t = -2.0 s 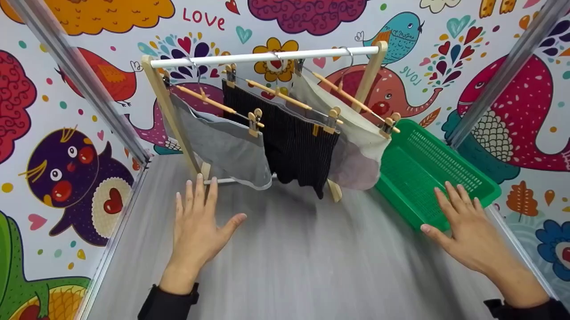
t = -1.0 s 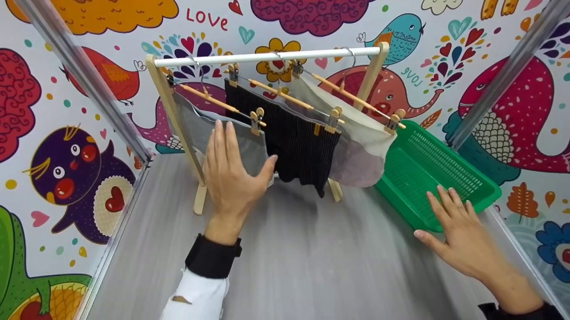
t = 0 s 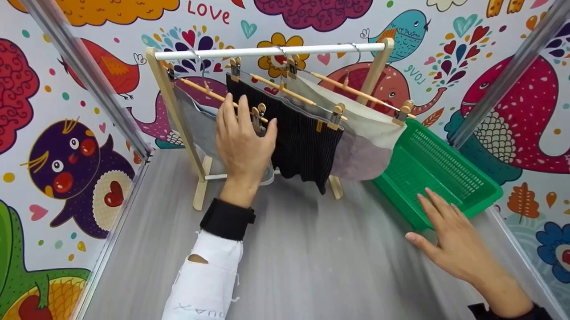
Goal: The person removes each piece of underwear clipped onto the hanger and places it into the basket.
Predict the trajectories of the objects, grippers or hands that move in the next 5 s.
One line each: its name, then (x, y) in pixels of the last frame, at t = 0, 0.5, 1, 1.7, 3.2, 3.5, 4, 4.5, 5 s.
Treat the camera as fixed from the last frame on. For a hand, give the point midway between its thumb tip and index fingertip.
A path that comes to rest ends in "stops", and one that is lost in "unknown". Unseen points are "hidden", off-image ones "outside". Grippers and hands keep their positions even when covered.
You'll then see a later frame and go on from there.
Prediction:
gray lettered briefs: (199, 127) (197, 128) (195, 110) (216, 132) (200, 175) (205, 192) (219, 196) (235, 208) (250, 221)
wooden clip hanger: (211, 94) (212, 96) (210, 99) (204, 98) (187, 144) (194, 153) (211, 163) (234, 176) (251, 188)
left hand: (259, 111) (252, 122) (236, 126) (210, 122) (171, 187) (174, 198) (182, 209) (194, 219) (211, 223)
right hand: (410, 218) (409, 220) (408, 220) (406, 220) (409, 224) (411, 220) (406, 211) (399, 209) (392, 203)

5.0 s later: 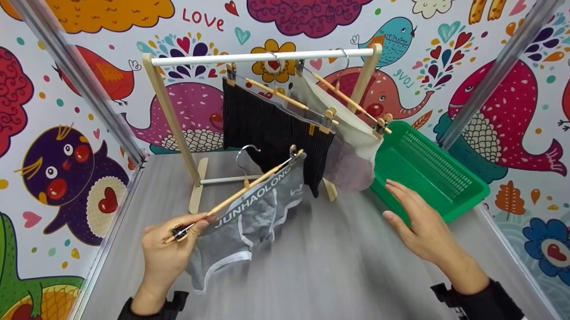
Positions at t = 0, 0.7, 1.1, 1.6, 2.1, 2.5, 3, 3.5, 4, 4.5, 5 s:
gray lettered briefs: (247, 222) (266, 235) (280, 240) (299, 244) (306, 248) (312, 245) (316, 233) (317, 231) (318, 230) (323, 234) (361, 251)
wooden clip hanger: (248, 188) (272, 203) (288, 209) (307, 213) (318, 217) (319, 215) (327, 205) (327, 203) stops
left hand: (209, 224) (234, 233) (246, 235) (265, 234) (274, 236) (274, 232) (269, 215) (266, 210) (266, 212) (266, 212) (267, 204)
right hand: (385, 202) (368, 202) (358, 206) (349, 206) (347, 217) (351, 220) (361, 212) (363, 209) stops

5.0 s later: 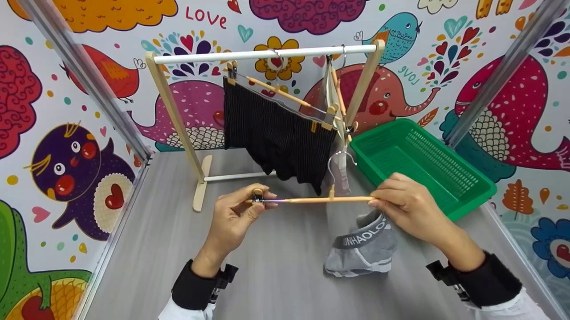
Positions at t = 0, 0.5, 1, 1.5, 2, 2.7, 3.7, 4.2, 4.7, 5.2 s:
wooden clip hanger: (330, 199) (330, 200) (328, 203) (326, 206) (320, 207) (323, 209) (321, 210) (318, 211) (299, 209) (281, 207)
left hand: (267, 202) (281, 200) (294, 208) (293, 219) (288, 219) (288, 220) (284, 223) (279, 223) (259, 226) (243, 227)
right hand: (368, 206) (367, 207) (365, 208) (364, 210) (372, 203) (381, 208) (385, 209) (382, 207) (376, 212) (366, 224)

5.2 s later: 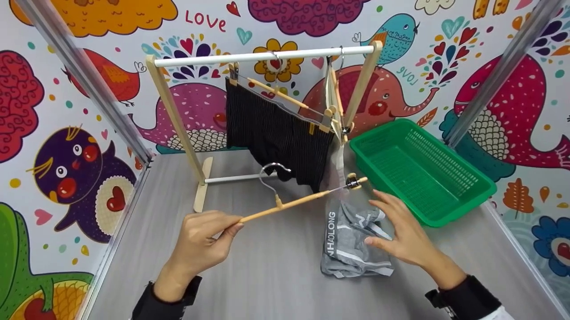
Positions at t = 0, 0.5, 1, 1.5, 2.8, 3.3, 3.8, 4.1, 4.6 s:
gray lettered briefs: (354, 243) (354, 243) (354, 243) (351, 241) (348, 249) (355, 247) (366, 231) (374, 217) (387, 205)
wooden clip hanger: (281, 207) (258, 191) (241, 178) (232, 169) (214, 154) (208, 150) (203, 141) (199, 135) (194, 124)
left hand: (244, 227) (225, 217) (212, 210) (206, 204) (190, 191) (185, 185) (179, 176) (176, 171) (174, 156)
right hand: (366, 224) (359, 237) (356, 245) (354, 251) (356, 259) (363, 245) (376, 230) (387, 219) (405, 205)

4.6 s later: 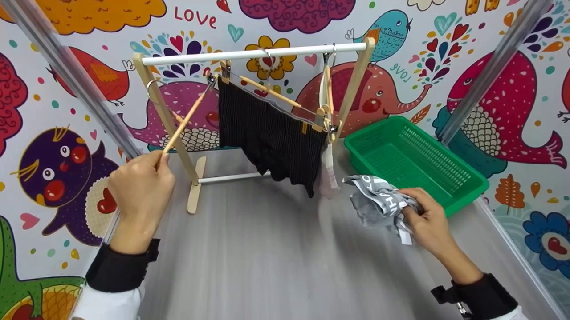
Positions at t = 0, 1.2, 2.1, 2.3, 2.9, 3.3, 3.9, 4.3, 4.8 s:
gray lettered briefs: (380, 204) (418, 179) (436, 157) (437, 155) (436, 156) (437, 156) (442, 161) (419, 187) (419, 187)
wooden clip hanger: (184, 124) (181, 96) (188, 97) (188, 99) (180, 97) stops
left hand: (164, 157) (163, 126) (168, 126) (170, 127) (166, 135) (161, 136) (165, 143) (164, 145) (166, 151)
right hand: (399, 203) (441, 178) (458, 155) (456, 153) (454, 154) (454, 155) (462, 158) (460, 161) (459, 166)

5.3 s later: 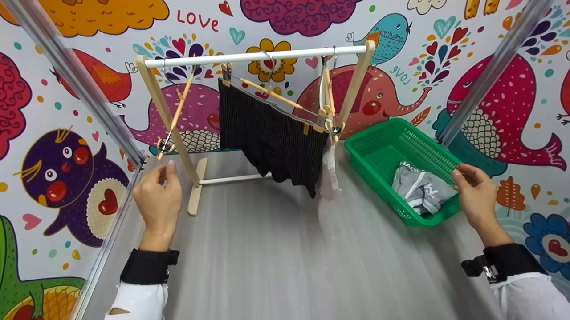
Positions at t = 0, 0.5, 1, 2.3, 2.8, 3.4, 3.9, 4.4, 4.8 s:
black striped boxers: (272, 138) (272, 138) (272, 138) (272, 138) (272, 138) (259, 117) (286, 145) (272, 135) (270, 154)
wooden clip hanger: (270, 93) (270, 93) (270, 93) (270, 93) (270, 93) (259, 97) (260, 99) (250, 96) (244, 106)
left hand: (171, 168) (204, 179) (243, 172) (304, 143) (306, 135) (277, 133) (258, 126) (248, 123) (239, 137)
right hand: (456, 171) (456, 172) (448, 174) (433, 187) (432, 190) (429, 191) stops

